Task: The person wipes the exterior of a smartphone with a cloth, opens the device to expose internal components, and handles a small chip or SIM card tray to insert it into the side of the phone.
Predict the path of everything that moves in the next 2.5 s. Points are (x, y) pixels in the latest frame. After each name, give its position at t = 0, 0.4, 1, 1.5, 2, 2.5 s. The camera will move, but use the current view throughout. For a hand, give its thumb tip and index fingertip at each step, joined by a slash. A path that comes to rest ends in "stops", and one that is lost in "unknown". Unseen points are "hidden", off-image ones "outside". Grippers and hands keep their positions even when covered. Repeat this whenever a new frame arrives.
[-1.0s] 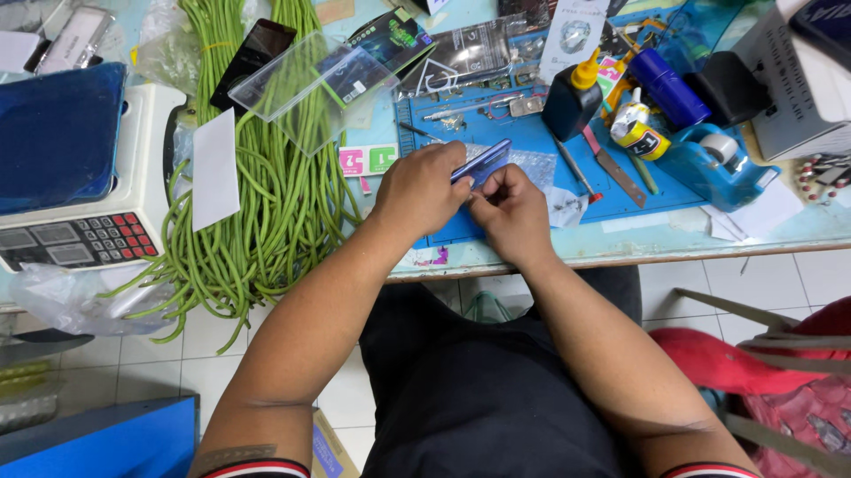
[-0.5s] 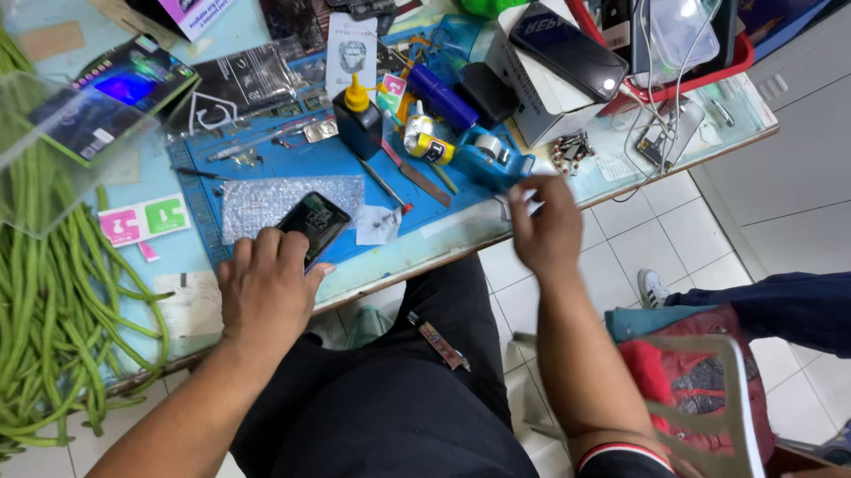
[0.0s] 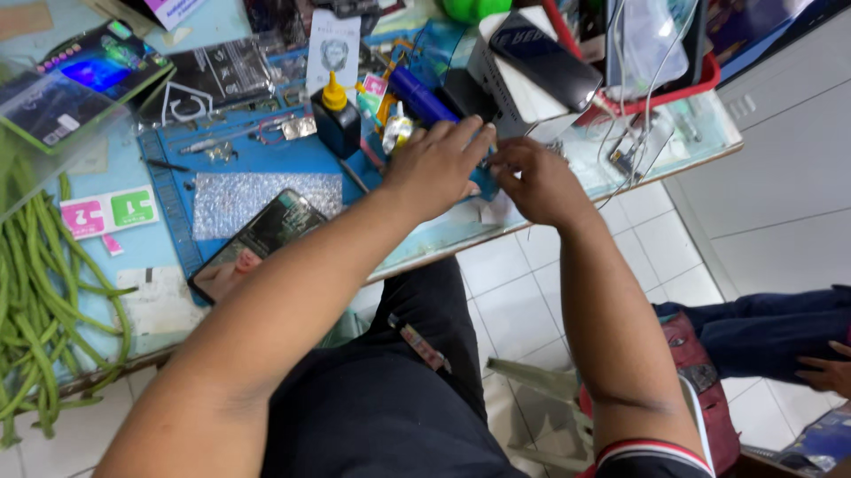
small piece of clear tape: hidden hidden (510, 164) (404, 226) (282, 297) hidden
left hand: (472, 190)/(485, 132) (477, 184)/(502, 138) (469, 177)/(506, 160) (234, 263)/(251, 216) (245, 322)/(248, 279) (249, 309)/(253, 288)
right hand: (497, 171)/(494, 159) (517, 161)/(510, 159) (520, 173)/(514, 169) (500, 241)/(497, 240) (300, 303)/(303, 292) (279, 297)/(289, 290)

